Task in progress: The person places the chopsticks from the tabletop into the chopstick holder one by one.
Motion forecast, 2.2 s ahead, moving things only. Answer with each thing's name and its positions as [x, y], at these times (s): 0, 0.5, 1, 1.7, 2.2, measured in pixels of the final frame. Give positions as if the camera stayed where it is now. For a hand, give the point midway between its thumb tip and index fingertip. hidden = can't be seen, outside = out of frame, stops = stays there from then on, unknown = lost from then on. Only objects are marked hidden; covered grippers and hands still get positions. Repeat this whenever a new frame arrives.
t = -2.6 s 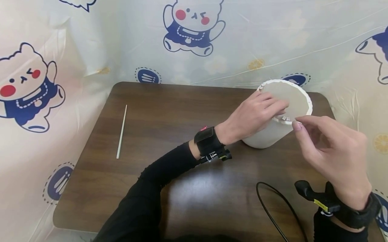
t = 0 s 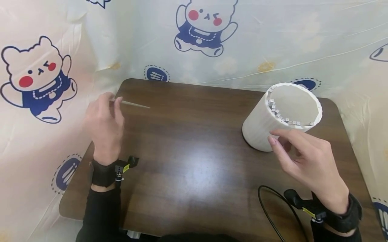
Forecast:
pale green chopstick: [129, 103] [174, 102] [243, 134] hidden hidden
left hand: [112, 94] [164, 87] [239, 139] [310, 100] [311, 87]
right hand: [272, 140] [245, 133] [238, 142] [301, 105] [296, 104]

